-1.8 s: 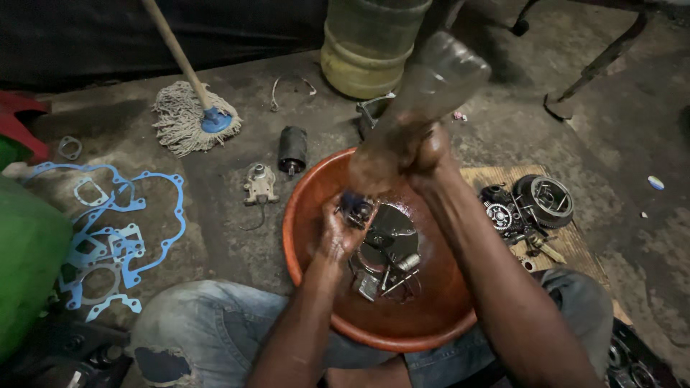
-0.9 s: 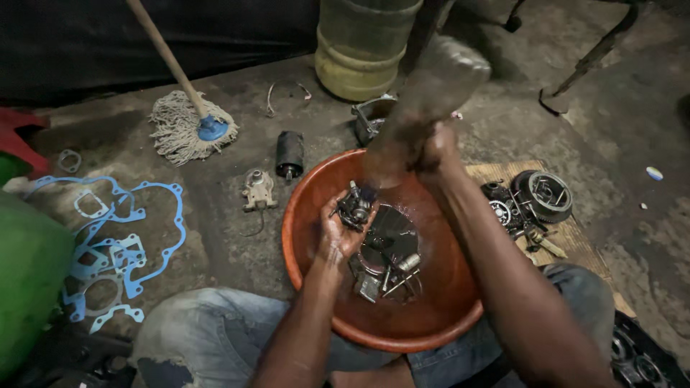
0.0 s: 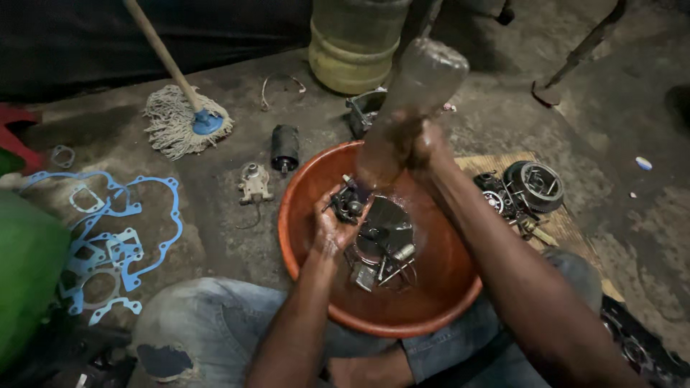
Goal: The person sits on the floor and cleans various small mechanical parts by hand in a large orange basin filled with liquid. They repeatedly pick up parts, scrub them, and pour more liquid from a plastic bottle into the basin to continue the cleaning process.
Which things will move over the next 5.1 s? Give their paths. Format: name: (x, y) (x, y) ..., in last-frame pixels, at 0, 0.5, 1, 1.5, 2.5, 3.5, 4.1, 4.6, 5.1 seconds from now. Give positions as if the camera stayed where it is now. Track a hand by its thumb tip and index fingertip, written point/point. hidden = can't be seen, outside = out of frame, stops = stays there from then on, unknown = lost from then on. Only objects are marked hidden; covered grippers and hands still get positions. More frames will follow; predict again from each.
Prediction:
plastic bottle with blue cap: (411, 114) (435, 101) (449, 110) (457, 116) (410, 91) (440, 87) (455, 92) (446, 121) (453, 118)
handful of small metal parts: (348, 202) (352, 201) (350, 197) (350, 195) (355, 198) (357, 197) (365, 187) (372, 172) (380, 172)
left hand: (335, 185)/(346, 180) (338, 188)/(349, 181) (336, 184)/(348, 172) (335, 182)/(349, 170) (337, 183)/(356, 176) (337, 179)/(356, 175) (345, 172)/(360, 164) (345, 153)/(366, 144) (352, 162)/(369, 153)
right hand: (412, 116)/(402, 124) (440, 102)/(420, 108) (450, 107)/(439, 118) (448, 120)/(443, 126) (411, 93)/(398, 104) (433, 96)/(419, 101) (458, 91)/(446, 91) (455, 112)/(442, 107) (462, 118)/(447, 118)

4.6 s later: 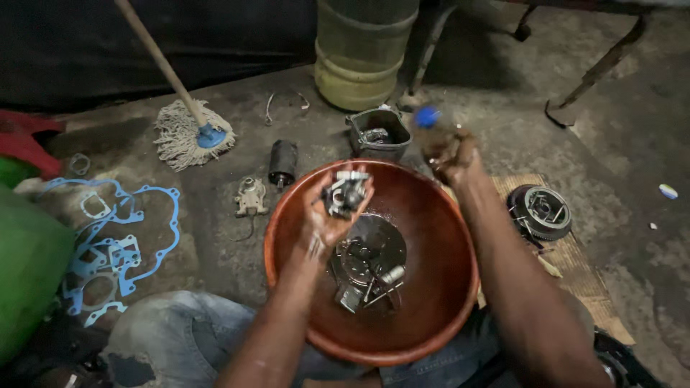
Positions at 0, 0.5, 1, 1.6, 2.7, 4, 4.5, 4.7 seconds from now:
plastic bottle with blue cap: (437, 140) (452, 136) stops
handful of small metal parts: (344, 194) (349, 197) (351, 183) (383, 201) (498, 226) (512, 227) stops
short metal shaft with cream gear: hidden hidden hidden hidden (340, 238) (357, 237) (341, 245) (342, 231)
left hand: (327, 172)/(348, 163) (333, 181)/(353, 172) (335, 167)/(353, 158) (373, 183)/(392, 179) (510, 188)/(509, 202) (363, 232)/(367, 227) (354, 244)/(355, 235) (352, 233)/(353, 232)
right hand: (447, 131)/(436, 126) (463, 135)/(448, 135) (428, 162)/(418, 169) (438, 198)/(435, 193) (546, 219)/(561, 232) (415, 243)/(410, 230) (399, 258)/(401, 250) (394, 280)/(395, 271)

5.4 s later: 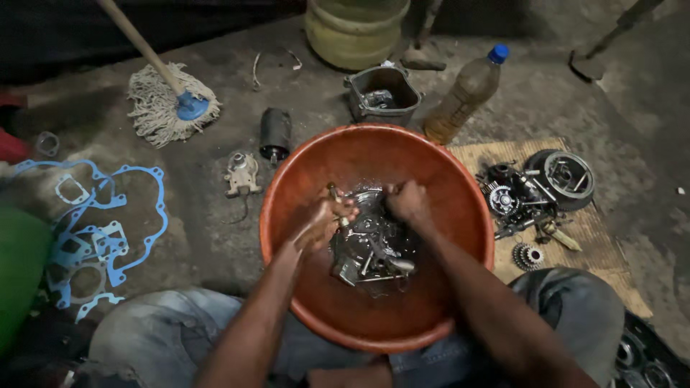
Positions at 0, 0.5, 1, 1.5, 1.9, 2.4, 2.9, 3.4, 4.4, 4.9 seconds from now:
short metal shaft with cream gear: (339, 207) (336, 197) (349, 210) (347, 211) (350, 218) (347, 217) (330, 210) (324, 210) (335, 211) (333, 208)
metal scissors with loop handles: (386, 274) (386, 274) (386, 274) (386, 274) (386, 274) (386, 274) (386, 274) (369, 267) (359, 229) (353, 207)
left hand: (347, 206)/(343, 192) (341, 191)/(340, 189) (352, 189)/(364, 196) (339, 182)/(361, 197) (346, 180)/(368, 208) (333, 175)/(355, 203) (322, 175)/(337, 191) (310, 176)/(327, 190) (320, 179)/(332, 193) (317, 180)/(329, 193)
right hand: (385, 187)/(394, 193) (390, 219)/(400, 225) (362, 222)/(350, 215) (368, 225)/(357, 213) (364, 233)/(362, 225) (358, 215)/(354, 205) (394, 223)/(384, 208) (376, 254)/(373, 243) (392, 214)/(403, 215) (355, 220)/(350, 211)

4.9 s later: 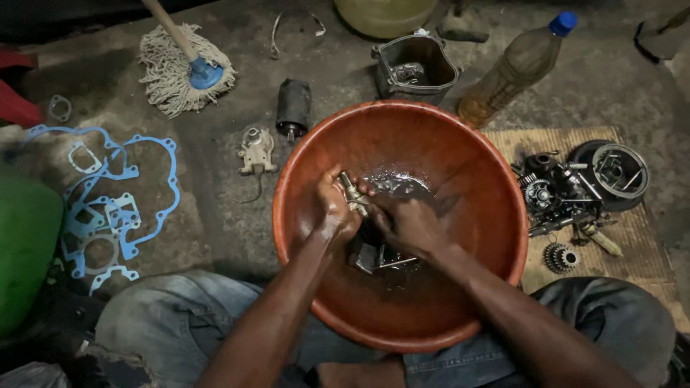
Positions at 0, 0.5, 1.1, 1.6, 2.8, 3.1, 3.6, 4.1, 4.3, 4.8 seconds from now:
metal scissors with loop handles: (383, 224) (384, 216) (378, 230) (389, 214) (380, 226) (379, 229) (388, 218) (382, 228) (388, 223) (413, 259)
left hand: (337, 164)/(349, 180) (323, 171)/(339, 181) (320, 175)/(337, 179) (319, 176)/(335, 180) (327, 173)/(340, 181) (328, 173)/(340, 183) (328, 176)/(346, 183) (329, 173)/(348, 179) (330, 173)/(350, 177) (347, 170)/(348, 163)
right hand: (377, 213)/(372, 201) (384, 209)/(386, 201) (395, 224)/(378, 202) (389, 208)/(396, 208) (393, 233)/(385, 205) (394, 231)/(383, 204) (400, 228)/(413, 229) (403, 240)/(409, 234) (395, 227)/(410, 229) (419, 199)/(436, 211)

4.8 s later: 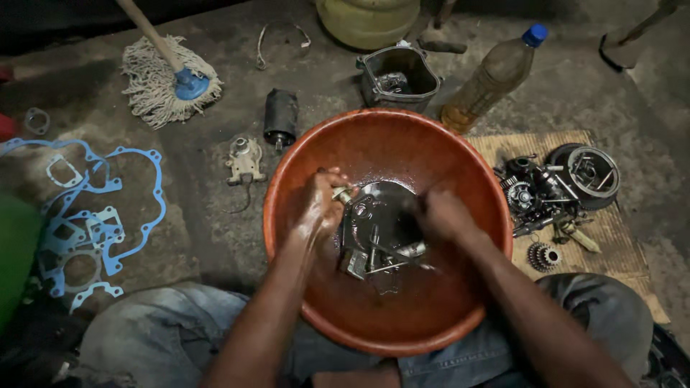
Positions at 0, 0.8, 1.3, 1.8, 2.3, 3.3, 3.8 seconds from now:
short metal shaft with cream gear: (342, 194) (360, 206) (374, 204) (365, 191) (358, 195) (364, 202) (357, 218)
left hand: (337, 176)/(338, 169) (333, 163)/(375, 189) (341, 155)/(362, 196) (369, 183)/(383, 174) (359, 177)/(377, 187) (366, 190)/(374, 198) (363, 189)/(372, 199)
right hand: (408, 203)/(425, 215) (386, 225)/(362, 198) (383, 216)/(372, 184) (431, 214)/(435, 202) (382, 217)/(367, 192) (379, 224)/(365, 218) (387, 220)/(365, 204)

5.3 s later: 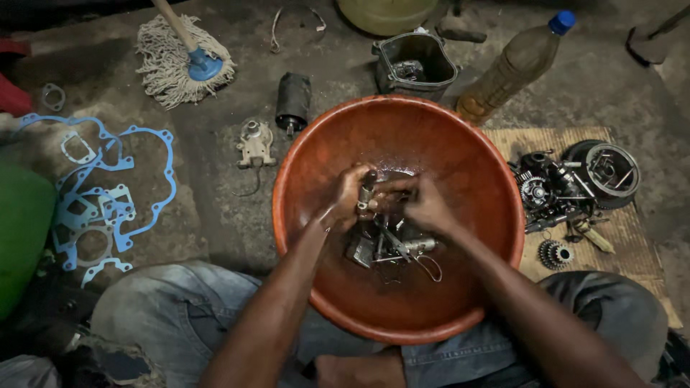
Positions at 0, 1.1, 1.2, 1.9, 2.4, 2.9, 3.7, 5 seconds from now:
short metal shaft with cream gear: (365, 195) (360, 201) (360, 201) (358, 196) (359, 195) (372, 184) (360, 176) (371, 189)
metal scissors with loop handles: (409, 252) (409, 252) (409, 252) (409, 252) (409, 252) (409, 252) (409, 252) (449, 187)
left hand: (368, 165)/(377, 177) (357, 144)/(392, 181) (355, 144)/(392, 183) (351, 166)/(365, 172) (355, 160)/(371, 166) (372, 163)/(380, 176) (352, 159)/(363, 175) (375, 170)/(377, 175)
right hand: (386, 210)/(379, 191) (402, 213)/(373, 201) (398, 212)/(375, 200) (424, 186)/(420, 162) (375, 203)/(371, 186) (393, 199)/(371, 171) (415, 210)/(407, 184) (392, 200)/(407, 200)

